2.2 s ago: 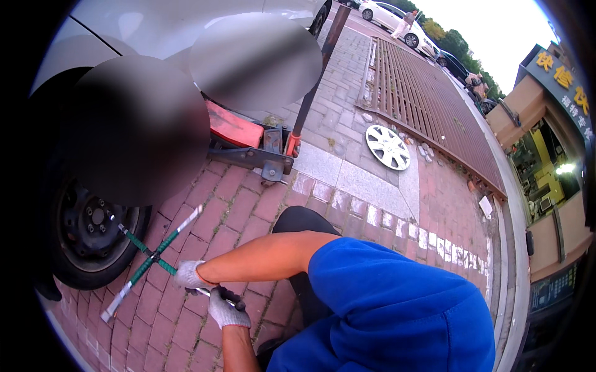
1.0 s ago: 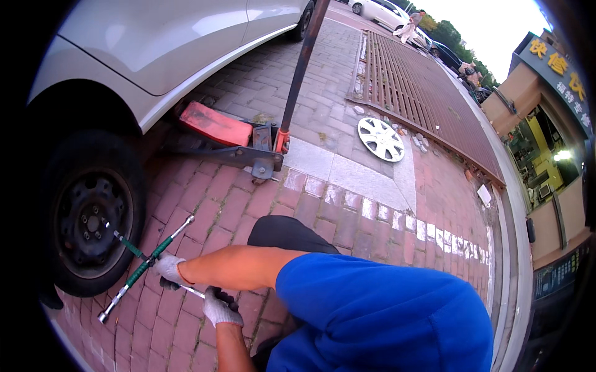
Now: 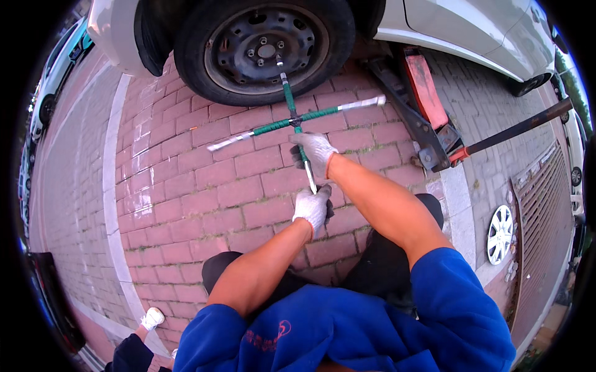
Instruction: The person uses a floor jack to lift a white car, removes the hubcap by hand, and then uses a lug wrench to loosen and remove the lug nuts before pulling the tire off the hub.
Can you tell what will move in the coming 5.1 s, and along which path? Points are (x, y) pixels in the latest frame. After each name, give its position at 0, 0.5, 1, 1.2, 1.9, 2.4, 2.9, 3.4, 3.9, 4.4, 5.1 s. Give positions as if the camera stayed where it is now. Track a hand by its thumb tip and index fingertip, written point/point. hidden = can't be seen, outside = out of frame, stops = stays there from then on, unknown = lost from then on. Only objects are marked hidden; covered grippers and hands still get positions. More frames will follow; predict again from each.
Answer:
cross lug wrench with green grips: (295, 121) (316, 170) (321, 197) (301, 149) (280, 127) (265, 124) (281, 116) (284, 127) (271, 125) (281, 123) (287, 142)
metal lug bolt: (278, 59) (298, 115) (308, 149) stops
left hand: (328, 186)/(328, 196) (355, 239)/(356, 253) (359, 262)/(358, 268) (342, 229)/(340, 234) (308, 198)/(301, 199) (306, 193)/(302, 195) (312, 192)/(311, 196) (311, 192)/(310, 197) (311, 196)/(310, 194) (313, 194)/(312, 199) (311, 199)/(311, 203)
right hand: (292, 137)/(294, 141) (312, 185)/(316, 194) (318, 210)/(321, 223) (299, 164)/(303, 178) (274, 145)/(278, 150) (242, 109)/(255, 85) (240, 175)/(240, 181) (311, 132)/(302, 141) (246, 189)/(255, 184) (219, 279)/(229, 267) (301, 175)/(310, 175)

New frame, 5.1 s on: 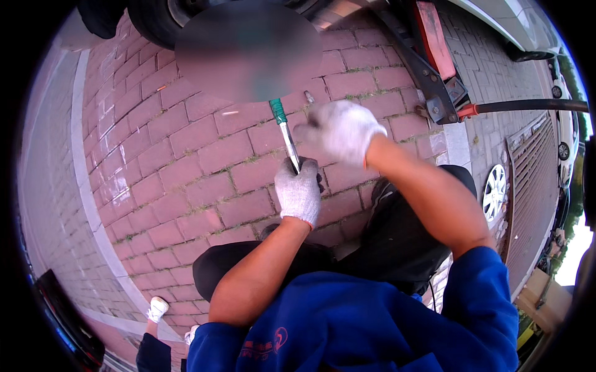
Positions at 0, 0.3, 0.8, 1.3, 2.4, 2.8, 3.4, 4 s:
cross lug wrench with green grips: (272, 93) (262, 71) (264, 71) (262, 73) (310, 69) (299, 54) (304, 54) (313, 60)
left hand: (310, 161)/(310, 165) (314, 160)/(311, 165) (314, 159)/(312, 161) (313, 155)/(314, 160) (362, 169)/(364, 181) (340, 144)/(335, 152) (353, 144)/(356, 145) (357, 154)/(354, 158)
right hand: (299, 136)/(309, 134) (275, 90)/(279, 107) (258, 88)/(267, 88) (235, 139)/(235, 132) (299, 80)/(310, 103) (295, 58)/(298, 79) (266, 156)/(268, 148) (320, 86)/(319, 97)

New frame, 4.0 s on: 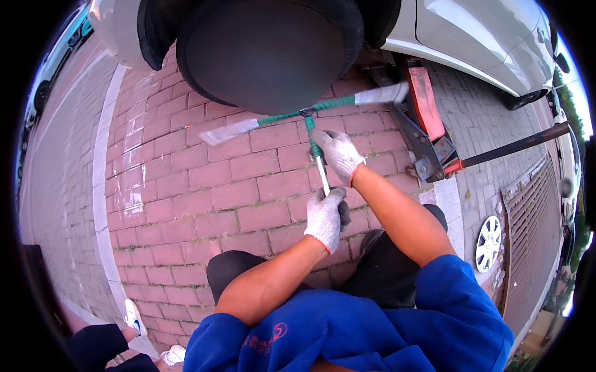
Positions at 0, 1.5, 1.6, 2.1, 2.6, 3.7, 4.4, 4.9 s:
cross lug wrench with green grips: (306, 113) (310, 113) (309, 115) (309, 126) (321, 153) (286, 111) (348, 108) (328, 90)
left hand: (340, 189)/(338, 193) (344, 192)/(343, 196) (345, 192)/(343, 195) (345, 200)/(344, 206) (355, 232)/(352, 239) (323, 195)/(322, 200) (378, 169)/(380, 181) (367, 153)/(373, 168)
right hand: (312, 133)/(312, 143) (324, 133)/(332, 131) (309, 135)/(308, 145) (301, 140)/(308, 154) (311, 172)/(315, 184) (336, 103)/(325, 116) (377, 111)/(373, 118) (334, 86)/(319, 104)

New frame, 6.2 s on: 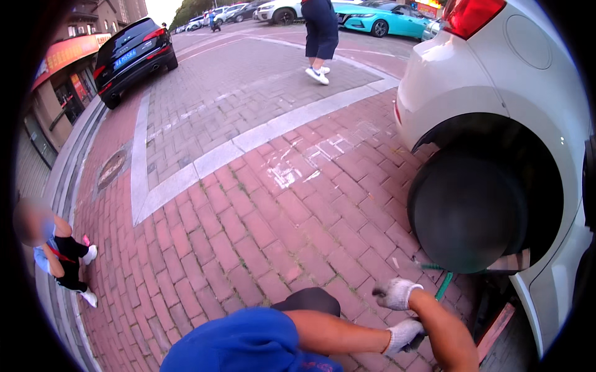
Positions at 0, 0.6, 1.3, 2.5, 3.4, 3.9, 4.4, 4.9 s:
cross lug wrench with green grips: (452, 271) (450, 273) (452, 273) (399, 329) (447, 270) (438, 274) (435, 269) (434, 275)
metal lug bolt: (444, 202) (444, 202) (444, 202) (444, 202) (466, 229) hidden hidden hidden
left hand: (432, 329)/(426, 336) (425, 326)/(419, 332) (426, 327)/(420, 333) outside (413, 334)/(409, 330) (402, 334)/(394, 328) (403, 324)/(400, 324) (400, 316)/(397, 329)
right hand: (390, 300)/(387, 294) (436, 285)/(426, 285) (447, 273)/(454, 267) (385, 331)/(379, 336) (432, 275)/(430, 278) (436, 277)/(427, 278) (460, 271)/(457, 273) (439, 286)/(434, 289)

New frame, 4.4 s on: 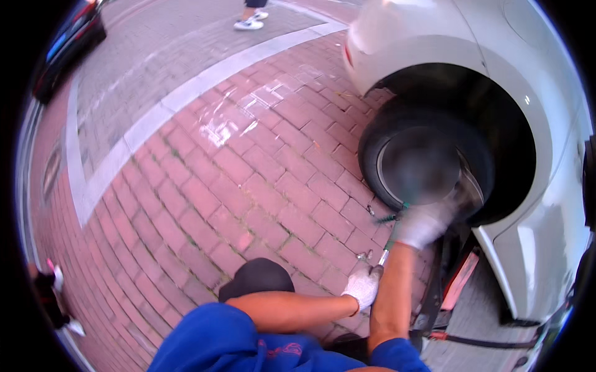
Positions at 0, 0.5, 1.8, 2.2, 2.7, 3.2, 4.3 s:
cross lug wrench with green grips: (399, 218) (397, 223) (399, 224) (391, 222) (390, 221) (369, 217) (372, 260)
left hand: (377, 280)/(372, 279) (371, 273)/(371, 286) (371, 279)/(367, 287) (363, 278)/(362, 285) (371, 282)/(366, 288) (353, 275)/(351, 282) (361, 322)/(354, 330)
right hand: (428, 218)/(425, 221) (407, 236)/(402, 239) (381, 229)/(382, 218) (327, 250)/(326, 242) (388, 246)/(375, 255) (357, 233)/(365, 227) (368, 265)/(361, 270)

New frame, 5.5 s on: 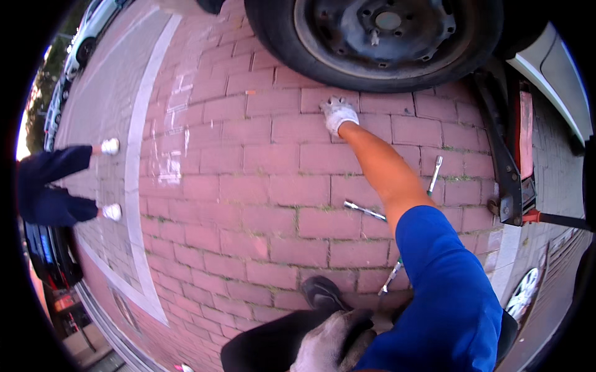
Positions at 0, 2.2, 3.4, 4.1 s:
black tire on steel rim: (382, 23) (382, 23) (327, 120) (214, 179)
left hand: (372, 331)/(371, 310) outside (281, 203)/(340, 178) (115, 256)/(150, 248)
right hand: (327, 110)/(325, 106) (569, 253)/(548, 257) (140, 233)/(128, 140) (167, 109)/(269, 21)

